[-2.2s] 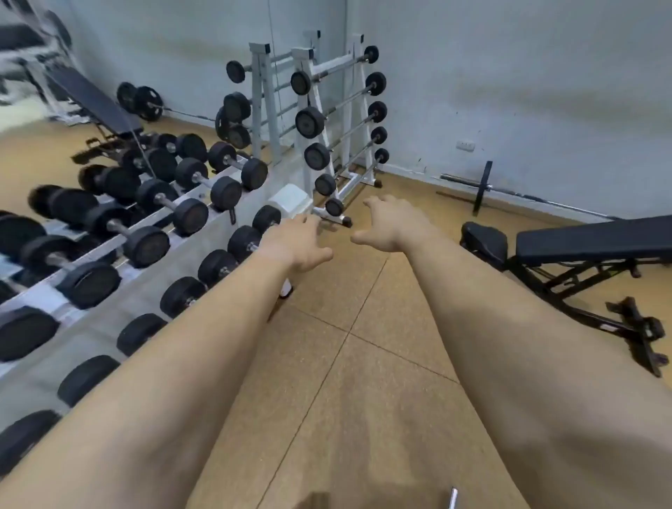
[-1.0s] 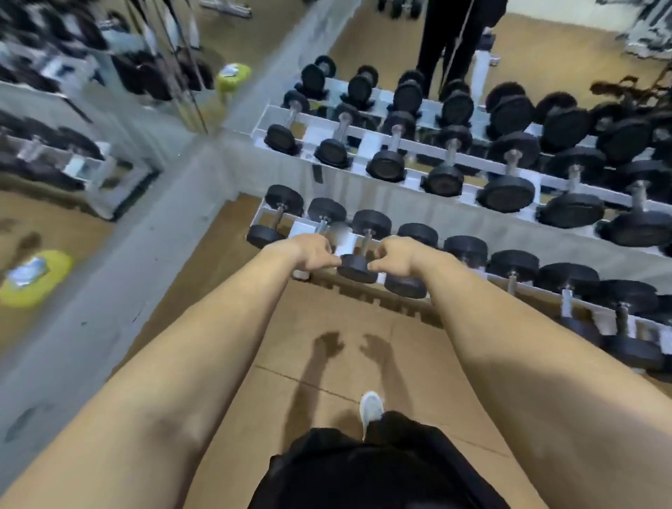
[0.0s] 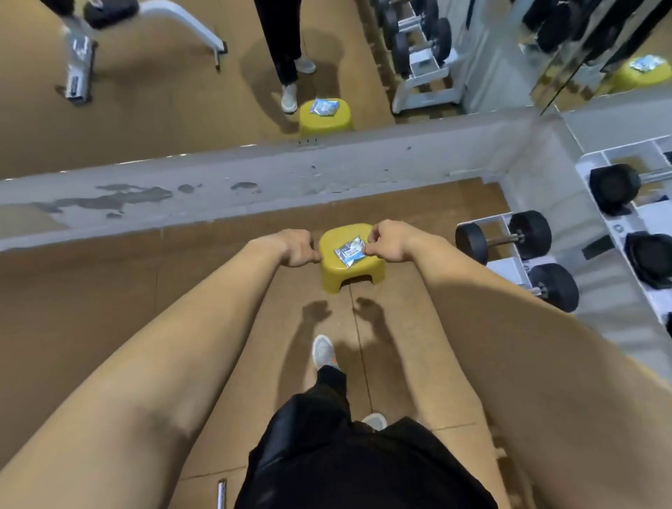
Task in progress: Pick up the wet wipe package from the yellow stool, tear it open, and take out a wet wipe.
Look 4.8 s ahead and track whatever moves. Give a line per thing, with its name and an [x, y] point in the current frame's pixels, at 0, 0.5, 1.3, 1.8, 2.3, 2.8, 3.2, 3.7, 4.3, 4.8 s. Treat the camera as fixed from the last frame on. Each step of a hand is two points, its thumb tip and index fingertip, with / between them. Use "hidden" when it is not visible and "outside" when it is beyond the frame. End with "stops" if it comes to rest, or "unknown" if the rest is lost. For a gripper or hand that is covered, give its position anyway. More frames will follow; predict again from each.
left hand: [321, 257]/[309, 261] [331, 235]/[323, 245] [351, 255]/[350, 254] [358, 258]/[353, 245] [356, 259]/[356, 249] [359, 257]/[352, 253] [359, 258]/[354, 253] [359, 258]/[354, 248] [361, 255]/[355, 242] [354, 247]/[356, 243]
right hand: [364, 252]/[375, 252] [357, 231]/[366, 235] [365, 252]/[363, 252] [363, 248]/[362, 249] [358, 250]/[357, 250] [358, 249]/[358, 249] [356, 248]/[357, 249] [365, 252]/[364, 249] [362, 248]/[361, 244] [363, 244]/[364, 245]

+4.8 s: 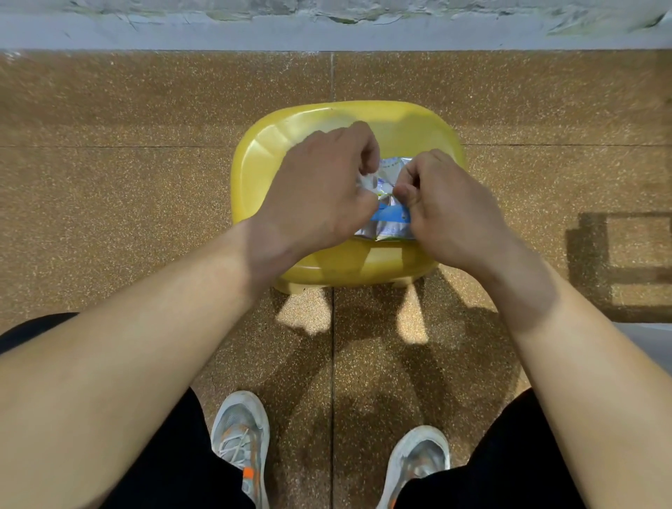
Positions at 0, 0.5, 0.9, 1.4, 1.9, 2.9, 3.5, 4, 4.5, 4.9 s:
silver and blue wet wipe package: [384, 199] [383, 207] [390, 202] [391, 203] [392, 203] [380, 197] [374, 203] [384, 203] [381, 205] [371, 201]
left hand: [361, 192]/[370, 172] [392, 198]/[389, 191] [373, 196]/[367, 196] [368, 183]/[362, 185] [376, 182]/[368, 187] [363, 183]/[358, 164] [379, 197]/[375, 191] [379, 180]/[373, 184] [375, 171]/[376, 173] [358, 165]/[366, 166]
right hand: [399, 186]/[400, 188] [395, 193]/[395, 198] [392, 219]/[400, 179] [389, 217]/[397, 182] [389, 216]/[397, 183] [376, 202]/[373, 165] [374, 206]/[371, 173] [368, 206]/[373, 177] [367, 204]/[374, 172] [383, 172]/[374, 167]

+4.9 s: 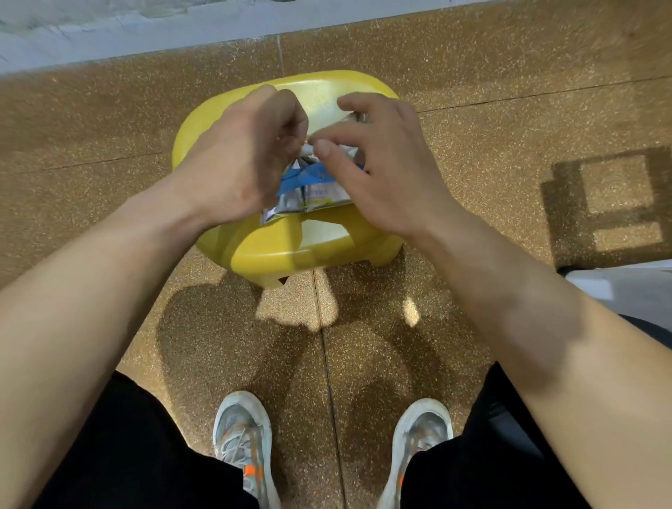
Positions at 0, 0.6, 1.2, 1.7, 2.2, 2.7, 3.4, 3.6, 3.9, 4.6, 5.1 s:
silver and blue wet wipe package: [312, 178] [312, 179] [318, 190] [324, 191] [328, 185] [310, 182] [314, 157] [310, 156] [311, 148] [322, 163] [313, 185]
white wet wipe: hidden [312, 154] [320, 167] [315, 165] [310, 162] [305, 160] [304, 141] [303, 140] [300, 144] [307, 155] [312, 163]
left hand: [290, 142]/[299, 142] [285, 144]/[295, 144] [314, 160]/[317, 155] [330, 178]/[325, 172] [321, 179]/[308, 186] [293, 156]/[290, 157] [288, 144]/[283, 145] [284, 140]/[281, 142] [266, 148]/[279, 146] [286, 152]/[299, 151] [290, 150]/[299, 153]
right hand: [318, 146]/[312, 142] [323, 168]/[329, 149] [313, 164]/[321, 163] [334, 180]/[329, 177] [326, 183]/[333, 180] [332, 181]/[342, 169] [355, 132]/[358, 119] [355, 132]/[354, 121] [340, 134]/[334, 107] [323, 153]/[325, 121] [312, 168]/[319, 149]

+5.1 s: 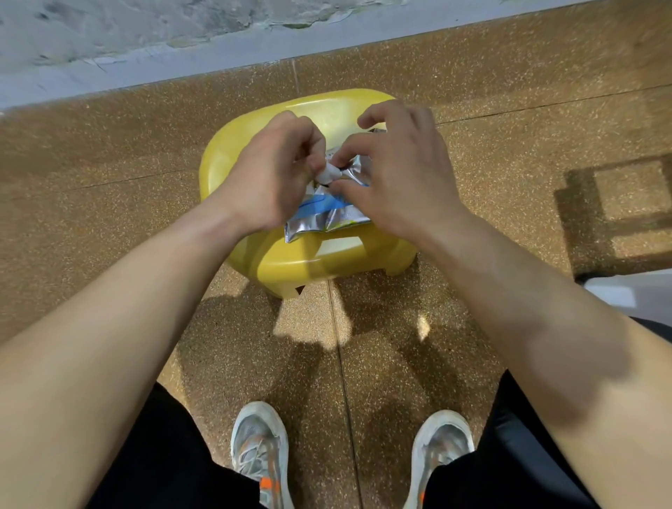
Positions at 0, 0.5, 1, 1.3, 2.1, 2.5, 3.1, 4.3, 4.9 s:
silver and blue wet wipe package: [330, 194] [327, 197] [327, 188] [326, 190] [328, 191] [313, 185] [312, 189] [320, 194] [318, 184]
white wet wipe: [329, 173] [325, 170] hidden hidden hidden [307, 164] [315, 157] [309, 137] [293, 127]
left hand: [308, 162]/[317, 164] [337, 175]/[335, 165] [308, 168]/[309, 169] [306, 172]/[303, 171] [318, 170]/[320, 166] [289, 154]/[293, 158] [301, 149]/[301, 144] [273, 92]/[281, 124] [252, 90]/[267, 84]
right hand: [329, 178]/[335, 161] [332, 169]/[336, 163] [329, 176]/[331, 151] [328, 177]/[325, 163] [332, 182]/[329, 164] [329, 180]/[326, 161] [314, 176]/[323, 154] [336, 178]/[340, 169] [341, 158]/[343, 142]

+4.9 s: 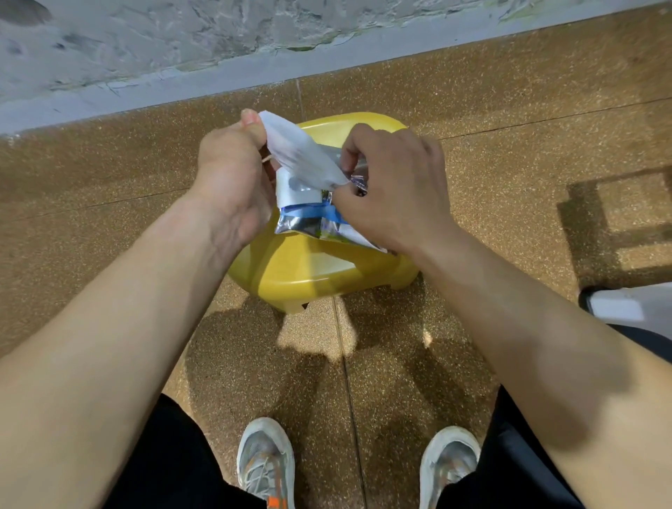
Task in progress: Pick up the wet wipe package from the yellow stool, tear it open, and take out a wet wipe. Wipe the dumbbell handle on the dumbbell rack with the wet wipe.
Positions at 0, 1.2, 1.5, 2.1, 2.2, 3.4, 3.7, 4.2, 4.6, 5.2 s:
silver and blue wet wipe package: [324, 207] [345, 188] [339, 187] [352, 193] [352, 191] [357, 196] [358, 196] [349, 200] [367, 182] [367, 182]
white wet wipe: [300, 153] [235, 190] [239, 223] [277, 272] [277, 277] [271, 267] [276, 259] [271, 255] [363, 167] hidden
left hand: [261, 119]/[276, 114] [214, 70]/[217, 87] [284, 102]/[290, 136] [344, 185]/[327, 174] [335, 191]/[313, 173] [341, 205]/[348, 185] [349, 195]/[350, 183] [344, 175]/[341, 175] [261, 49]/[314, 14] unknown
right hand: [347, 182]/[348, 168] [331, 210]/[353, 173] [324, 195]/[351, 172] [364, 162]/[371, 166] [369, 163]/[372, 163] [368, 173]/[380, 173] [364, 180]/[369, 176] [362, 184]/[365, 182] [318, 152]/[328, 194] unknown

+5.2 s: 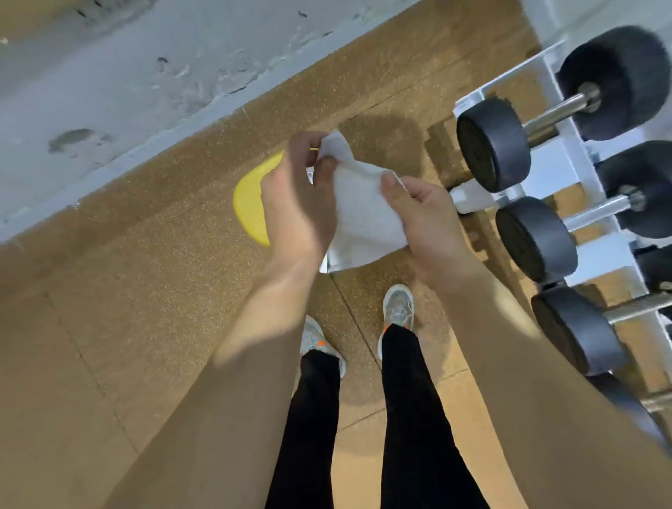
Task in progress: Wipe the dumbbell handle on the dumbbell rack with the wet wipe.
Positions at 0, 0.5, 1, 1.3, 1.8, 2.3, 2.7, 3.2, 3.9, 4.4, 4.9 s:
white wet wipe: [360, 208] [535, 189] outside outside outside outside outside outside outside outside outside
left hand: [323, 160]/[329, 142] [536, 169]/[522, 165] outside outside outside outside outside outside outside outside outside
right hand: [385, 177]/[369, 195] [547, 191]/[532, 174] outside outside outside outside outside outside outside outside outside

